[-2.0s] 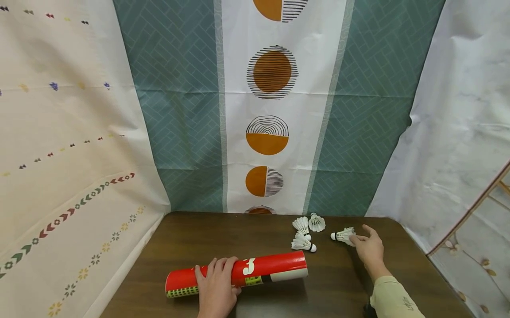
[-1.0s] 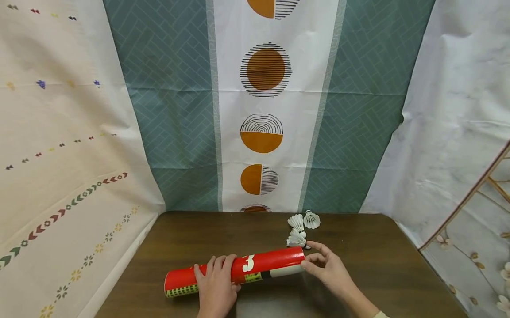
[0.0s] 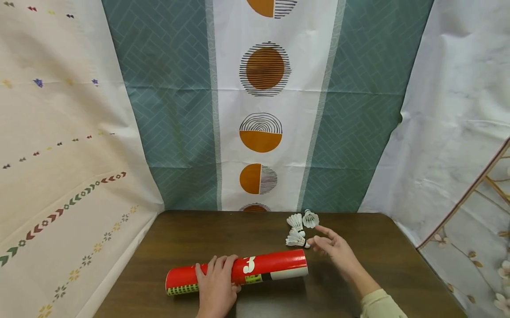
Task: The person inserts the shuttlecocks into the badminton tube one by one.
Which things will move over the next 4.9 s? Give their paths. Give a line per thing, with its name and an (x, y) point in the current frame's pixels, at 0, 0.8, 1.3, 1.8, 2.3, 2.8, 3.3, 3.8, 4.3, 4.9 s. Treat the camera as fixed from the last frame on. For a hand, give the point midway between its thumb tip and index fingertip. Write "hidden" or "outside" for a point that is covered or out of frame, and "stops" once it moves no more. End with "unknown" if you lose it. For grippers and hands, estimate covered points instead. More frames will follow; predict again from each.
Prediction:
white shuttlecock: (311, 219) (308, 219) (309, 218) (315, 222) (318, 237) (308, 252) hidden hidden hidden hidden
right hand: (312, 233) (313, 215) (309, 214) (319, 218) (326, 230) (311, 244) (301, 251) (298, 252) (309, 230) (294, 216)

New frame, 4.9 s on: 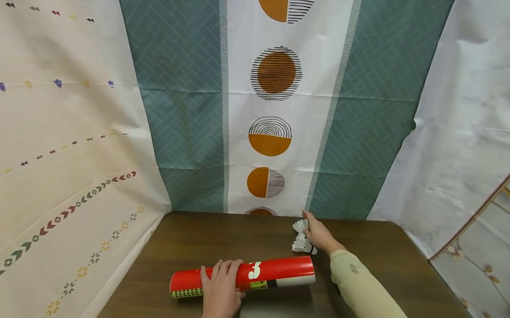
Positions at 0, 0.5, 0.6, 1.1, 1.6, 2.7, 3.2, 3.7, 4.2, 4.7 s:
white shuttlecock: (302, 227) (313, 233) (320, 233) (347, 256) (322, 267) hidden hidden hidden hidden hidden
white shuttlecock: (303, 245) (303, 245) (303, 245) (303, 245) (303, 245) (303, 245) (308, 256) (327, 257) (338, 248) (329, 247)
right hand: (301, 221) (315, 224) (324, 226) (353, 244) (322, 258) (313, 251) (308, 249) (329, 249) (339, 242) (335, 243)

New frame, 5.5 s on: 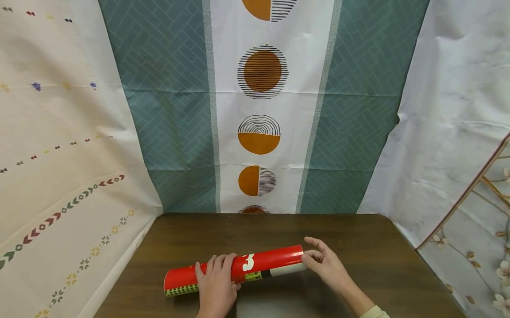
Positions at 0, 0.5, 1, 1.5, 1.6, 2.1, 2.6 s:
red badminton tube: (236, 270) (238, 271) (229, 269) (224, 251) (225, 247) stops
left hand: (236, 273) (238, 275) (231, 272) (224, 251) (225, 248) (227, 245) (201, 260)
right hand: (301, 249) (299, 252) (310, 245) (317, 248) (318, 249) (318, 250) (328, 250)

